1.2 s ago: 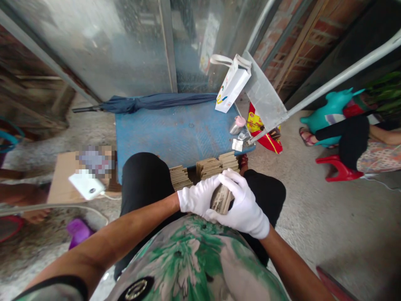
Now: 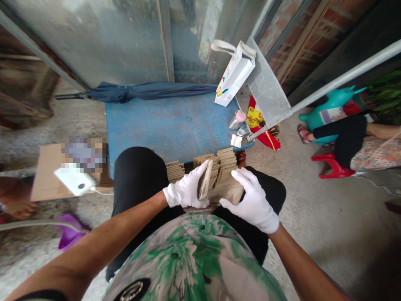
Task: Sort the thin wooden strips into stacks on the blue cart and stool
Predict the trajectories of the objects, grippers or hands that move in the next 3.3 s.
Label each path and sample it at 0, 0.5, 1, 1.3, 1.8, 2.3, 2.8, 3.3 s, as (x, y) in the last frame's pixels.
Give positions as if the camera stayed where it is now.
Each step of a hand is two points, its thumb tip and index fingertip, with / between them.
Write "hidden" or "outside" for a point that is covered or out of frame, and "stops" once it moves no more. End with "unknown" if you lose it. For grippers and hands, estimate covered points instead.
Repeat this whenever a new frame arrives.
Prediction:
bundle of thin wooden strips: (205, 180) (201, 174) (200, 171) (202, 171) (205, 173) (208, 179) (208, 183) (220, 182)
thin brown wooden strip: (231, 191) (225, 176) (224, 175) (221, 181) (223, 176) (216, 179) hidden hidden
left hand: (209, 204)/(211, 160) (206, 194)/(204, 155) (204, 189)/(202, 152) (207, 191)/(204, 152) (210, 193)/(206, 155) (213, 200)/(214, 161) (211, 202)/(217, 162) (210, 205)/(222, 177)
right hand: (224, 200)/(233, 173) (227, 177)/(238, 169) (222, 177)/(235, 163) (222, 175)/(237, 163) (225, 162)/(232, 158) (207, 197)/(220, 159) (197, 202)/(208, 161) (218, 181)/(228, 164)

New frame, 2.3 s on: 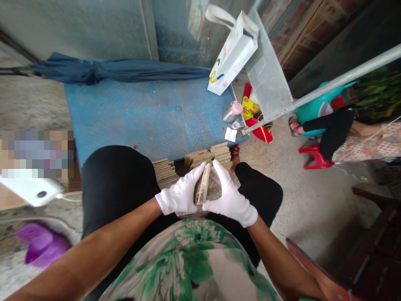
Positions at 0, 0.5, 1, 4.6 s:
bundle of thin wooden strips: (202, 185) (203, 192) (216, 188) (177, 201)
left hand: (208, 209)/(209, 164) (207, 212)/(213, 167) (206, 214)/(218, 181) (163, 212)/(165, 203)
right hand: (201, 206)/(216, 162) (191, 214)/(202, 165) (214, 188)/(225, 168) (191, 197)/(188, 192)

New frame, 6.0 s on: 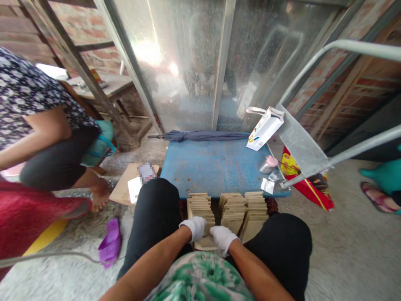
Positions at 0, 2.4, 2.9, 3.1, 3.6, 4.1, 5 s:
pale rectangular wooden strip: hidden (205, 167) (205, 168) (205, 168) (205, 169) (210, 169) (215, 173)
left hand: (202, 236)/(204, 232) (194, 166)/(194, 171) unknown
right hand: (212, 240)/(211, 238) (236, 178)/(236, 182) (233, 178)/(233, 184) (232, 178)/(232, 185) (231, 180)/(231, 186) (235, 179)/(236, 183) (243, 180)/(245, 187)

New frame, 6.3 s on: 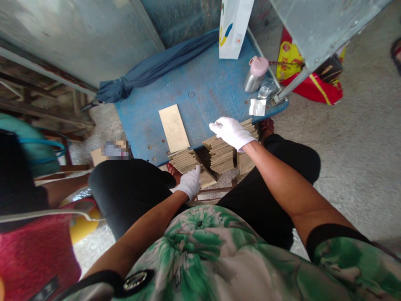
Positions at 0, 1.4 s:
tan rectangular wooden strip: (206, 178) (197, 171)
left hand: (200, 184)/(198, 167) (189, 173)/(187, 175)

